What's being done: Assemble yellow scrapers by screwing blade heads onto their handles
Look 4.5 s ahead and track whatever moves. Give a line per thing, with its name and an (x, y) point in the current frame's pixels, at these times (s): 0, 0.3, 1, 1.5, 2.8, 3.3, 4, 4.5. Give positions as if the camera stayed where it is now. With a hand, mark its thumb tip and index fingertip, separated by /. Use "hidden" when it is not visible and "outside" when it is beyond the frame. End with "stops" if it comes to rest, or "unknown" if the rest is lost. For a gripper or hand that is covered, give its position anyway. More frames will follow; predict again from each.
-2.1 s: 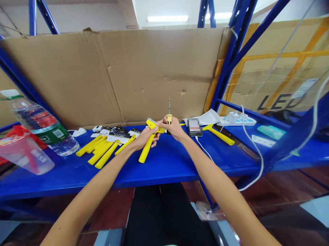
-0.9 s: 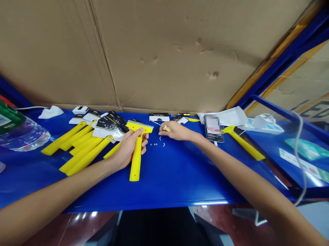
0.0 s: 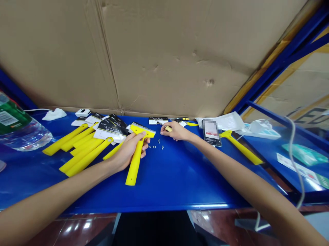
yellow scraper with metal blade: (137, 152) (138, 152) (139, 153) (138, 155) (132, 234) (136, 229) (138, 225) (137, 225)
yellow and black screwdriver: (168, 128) (167, 129) (163, 133) (167, 139) (156, 144) (166, 143) (149, 172) (149, 166)
left hand: (149, 133)/(148, 138) (151, 134)/(148, 138) (151, 135)/(149, 138) (157, 142)/(153, 142) (142, 205)/(141, 198) (143, 201)/(145, 191) (157, 196)/(150, 177) (158, 195)/(154, 182)
right hand: (161, 133)/(162, 134) (161, 135)/(162, 134) (149, 139)/(154, 138) (152, 147)/(156, 137) (150, 151)/(151, 150) (148, 150)/(151, 142) (133, 187)/(134, 180) (132, 190)/(136, 175)

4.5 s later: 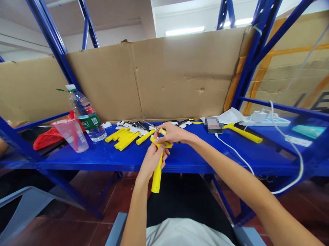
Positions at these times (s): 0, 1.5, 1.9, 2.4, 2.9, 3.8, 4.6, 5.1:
yellow scraper with metal blade: (158, 163) (160, 162) (170, 162) (167, 158) (178, 145) (152, 142) (176, 153) (178, 156)
yellow and black screwdriver: (162, 132) (187, 141) (198, 147) (193, 150) (202, 145) (214, 141) (215, 142) (216, 142)
left hand: (168, 141)/(167, 145) (173, 146)/(171, 151) (189, 154)/(184, 163) (181, 153)/(176, 153) (177, 153)/(194, 148) (156, 132)/(151, 123) (184, 143)/(178, 132) (187, 150)/(184, 137)
right hand: (154, 143)/(156, 139) (174, 142)/(178, 145) (183, 150)/(188, 152) (179, 152)/(182, 154) (187, 144)/(189, 145) (199, 134)/(198, 134) (195, 140)/(198, 140) (194, 144)/(201, 141)

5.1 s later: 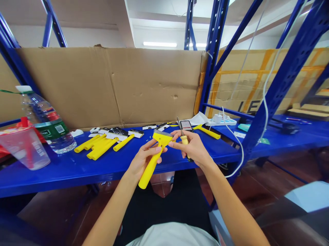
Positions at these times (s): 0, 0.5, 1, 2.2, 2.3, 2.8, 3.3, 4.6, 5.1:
yellow scraper with metal blade: (155, 156) (156, 161) (127, 153) (136, 150) (138, 151) (139, 153) (140, 153) (127, 152) (128, 151)
yellow and black screwdriver: (185, 140) (177, 142) (157, 134) (166, 124) (157, 129) (142, 132) (144, 125) (164, 125) (165, 126)
left hand: (162, 149)/(160, 139) (159, 150)/(155, 139) (122, 143)/(115, 140) (135, 140)/(129, 135) (137, 141)/(131, 135) (139, 142)/(135, 137) (140, 141)/(137, 134) (121, 143)/(112, 141) (124, 143)/(117, 140)
right hand: (167, 144)/(174, 141) (163, 147)/(169, 139) (150, 143)/(151, 138) (151, 121)/(153, 120) (140, 129)/(144, 129) (133, 137)/(132, 137) (133, 138)/(138, 128) (155, 131)/(164, 125) (156, 132)/(163, 126)

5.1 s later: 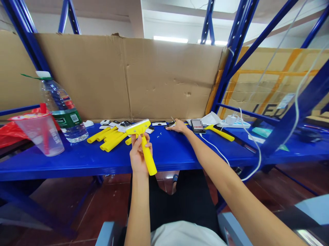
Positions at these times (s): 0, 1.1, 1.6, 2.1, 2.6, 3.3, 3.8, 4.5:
yellow scraper with metal blade: (145, 145) (153, 146) (165, 148) (164, 149) (164, 149) (165, 150) stops
yellow and black screwdriver: (175, 123) (200, 124) (200, 131) (196, 133) (198, 134) (203, 136) (201, 134) (206, 138)
left hand: (141, 136)/(134, 133) (152, 135)/(146, 131) (167, 139)/(162, 136) (166, 139)/(161, 135) (167, 140)/(163, 138) (169, 143)/(166, 138) (165, 141)/(161, 137) (168, 143)/(165, 143)
right hand: (166, 129)/(173, 123) (200, 131)/(199, 121) (201, 135)/(202, 128) (198, 136)/(197, 131) (200, 137)/(199, 132) (204, 134)/(207, 128) (201, 135)/(208, 129) (203, 140)/(212, 136)

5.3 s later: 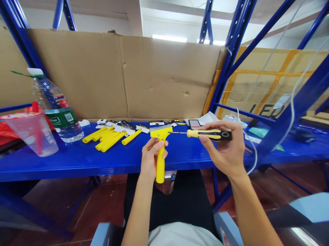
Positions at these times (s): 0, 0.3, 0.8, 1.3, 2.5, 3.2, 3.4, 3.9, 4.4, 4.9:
yellow and black screwdriver: (200, 134) (198, 133) (197, 133) (194, 134) (194, 134) (194, 134) (194, 135) (195, 133) (196, 133) (195, 140)
right hand: (198, 139)/(211, 127) (197, 136)/(207, 127) (194, 137)/(206, 123) (194, 133)/(201, 126) (191, 138)/(204, 126) (192, 137)/(203, 127) (192, 139)/(201, 129) (194, 134)/(202, 129) (194, 132)/(203, 130) (190, 145)/(204, 140)

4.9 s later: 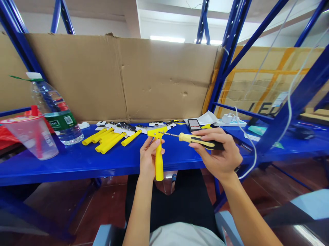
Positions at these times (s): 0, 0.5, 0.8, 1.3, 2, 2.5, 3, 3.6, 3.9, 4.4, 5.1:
yellow and black screwdriver: (193, 139) (189, 140) (189, 139) (191, 137) (190, 140) (188, 140) (187, 136) (193, 139) stops
left hand: (161, 140)/(157, 136) (162, 140)/(158, 137) (162, 140)/(159, 137) (165, 141)/(162, 137) (164, 141)/(162, 137) (163, 140)/(160, 137) (163, 140)/(160, 137) (167, 142)/(164, 138) stops
right hand: (188, 144)/(202, 140) (185, 145)/(195, 141) (186, 143)/(196, 140) (190, 137)/(200, 134) (189, 144)/(195, 139) (186, 144)/(193, 138) (189, 142)/(192, 134) (194, 144)/(199, 137) (196, 143)/(203, 149) (194, 144)/(201, 142) (195, 144)/(202, 143)

